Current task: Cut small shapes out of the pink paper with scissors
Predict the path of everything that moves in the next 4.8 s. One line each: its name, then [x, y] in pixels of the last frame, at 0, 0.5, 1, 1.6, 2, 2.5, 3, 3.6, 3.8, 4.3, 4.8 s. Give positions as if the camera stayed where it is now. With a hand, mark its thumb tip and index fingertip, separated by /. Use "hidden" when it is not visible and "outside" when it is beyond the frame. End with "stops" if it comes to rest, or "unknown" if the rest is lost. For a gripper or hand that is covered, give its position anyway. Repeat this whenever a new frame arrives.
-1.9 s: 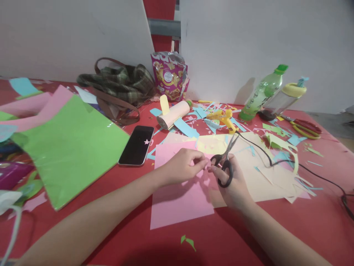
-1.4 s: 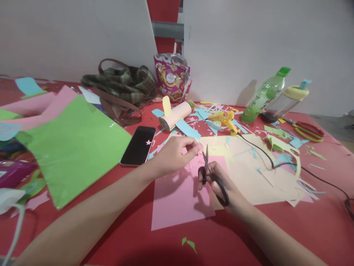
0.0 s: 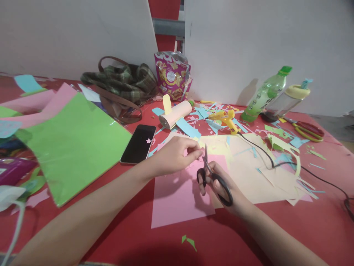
black-handled scissors: [208, 169] [207, 170] [207, 169] [208, 169] [209, 168] [212, 167] [210, 168] [210, 171] [210, 172] [210, 172] [215, 163]
small pink paper piece: [203, 151] [202, 150] [202, 151] [203, 152] [205, 154] [208, 155] [207, 157] [208, 159] [208, 159] [207, 159] [211, 165]
left hand: [203, 151]/[196, 161] [202, 151]/[194, 161] [202, 152]/[194, 162] [206, 152]/[199, 164] [206, 152]/[203, 165] [208, 153]/[202, 166] [208, 156]/[206, 169] [208, 160]/[204, 175] [208, 161]/[204, 176] [208, 159]/[202, 176] [209, 162]/[202, 176]
right hand: [215, 182]/[211, 179] [213, 182]/[212, 178] [211, 182]/[212, 178] [211, 180]/[212, 177] [213, 181]/[214, 176] [220, 181]/[215, 176] [216, 180]/[213, 177] [212, 183]/[210, 180] [211, 183]/[211, 180] [210, 183]/[210, 180] [212, 171]/[219, 171]

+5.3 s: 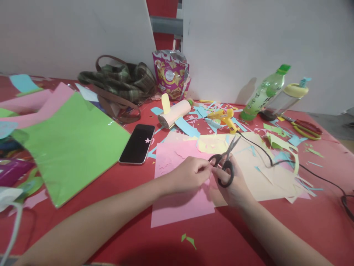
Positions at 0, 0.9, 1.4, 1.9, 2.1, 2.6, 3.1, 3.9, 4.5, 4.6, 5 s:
black-handled scissors: [226, 157] [224, 158] [225, 158] [226, 158] [226, 158] [227, 158] [226, 158] [220, 158] [207, 166] stops
small pink paper piece: [212, 166] [209, 165] [209, 167] [210, 167] [210, 167] [211, 166] [209, 165] [206, 159] [202, 147] stops
left hand: [210, 170]/[203, 181] [207, 162]/[203, 171] [209, 165]/[203, 176] [210, 166]/[203, 176] [211, 166]/[203, 175] [210, 165]/[205, 175] [209, 162]/[204, 174] [207, 155]/[202, 166] [201, 147]/[199, 157] stops
right hand: [212, 169]/[223, 163] [210, 169]/[222, 166] [211, 169]/[223, 163] [212, 167]/[224, 163] [213, 167]/[224, 162] [213, 166]/[224, 160] [212, 167]/[225, 162] [209, 169]/[219, 165] [211, 179]/[211, 175] stops

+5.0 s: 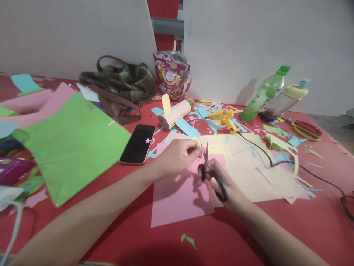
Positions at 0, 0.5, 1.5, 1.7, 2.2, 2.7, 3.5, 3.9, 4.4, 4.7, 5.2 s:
small pink paper piece: [202, 150] [202, 150] [202, 150] [203, 152] [204, 151] [203, 151] [201, 153] [200, 153] [204, 154] [205, 156] [206, 156]
left hand: [203, 148]/[200, 160] [203, 149]/[199, 160] [203, 150]/[197, 160] [205, 150]/[200, 161] [207, 150]/[202, 162] [204, 150]/[199, 162] [202, 153]/[196, 164] [200, 153]/[195, 164] [204, 154]/[200, 165] [205, 154]/[199, 166] [208, 156]/[202, 169]

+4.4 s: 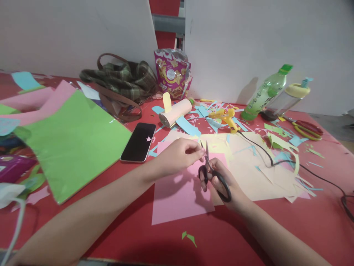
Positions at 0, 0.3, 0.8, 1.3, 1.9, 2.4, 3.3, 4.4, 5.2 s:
black-handled scissors: [209, 165] [209, 165] [209, 165] [209, 166] [211, 164] [228, 155] [228, 156] [225, 155] [208, 165]
small pink paper piece: [205, 153] [206, 154] [207, 155] [207, 156] [208, 156] [213, 165] [210, 164] [207, 158] [203, 149]
left hand: [205, 152]/[201, 163] [206, 152]/[200, 164] [209, 155]/[203, 168] [208, 156]/[203, 168] [207, 156]/[202, 168] [213, 166]/[205, 178] [208, 159]/[206, 170] [207, 154]/[203, 165] [203, 148]/[199, 158]
right hand: [214, 178]/[212, 174] [216, 177]/[212, 173] [214, 178]/[211, 176] [211, 178]/[211, 176] [210, 172]/[214, 172] [215, 166]/[227, 161] [213, 167]/[226, 162] [213, 167]/[223, 163] [215, 180]/[211, 174]

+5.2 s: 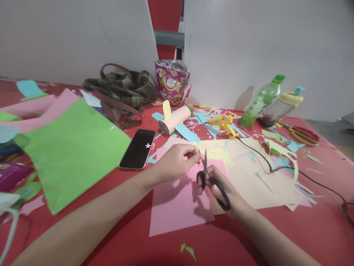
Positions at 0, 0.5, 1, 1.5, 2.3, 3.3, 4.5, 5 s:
small pink paper piece: [202, 157] [202, 158] [201, 159] [199, 159] [198, 161] [198, 161] [205, 161] [206, 162]
left hand: [202, 156]/[199, 165] [202, 158]/[199, 167] [201, 158]/[195, 167] [201, 160]/[195, 167] [201, 162]/[193, 169] [200, 162]/[194, 170] [206, 160]/[202, 170] [209, 160]/[206, 174]

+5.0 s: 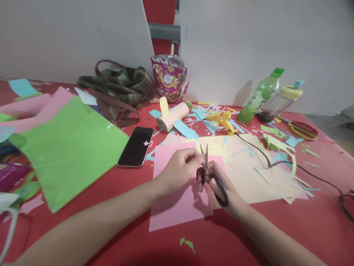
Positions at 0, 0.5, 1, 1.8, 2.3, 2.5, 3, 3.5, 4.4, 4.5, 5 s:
black-handled scissors: [207, 168] [207, 168] [206, 168] [207, 167] [227, 157] stops
small pink paper piece: [204, 158] [204, 159] [204, 158] [202, 154] [209, 164] [210, 165] [207, 167] stops
left hand: [206, 156]/[204, 169] [206, 157]/[202, 169] [206, 156]/[202, 169] [202, 152]/[200, 163] [209, 163]/[206, 175] [209, 165]/[207, 177] [205, 165]/[205, 171] [206, 166]/[204, 175] stops
right hand: [212, 181]/[210, 178] [211, 180]/[210, 179] [210, 181]/[210, 180] [214, 180]/[211, 179] [213, 166]/[225, 163] stops

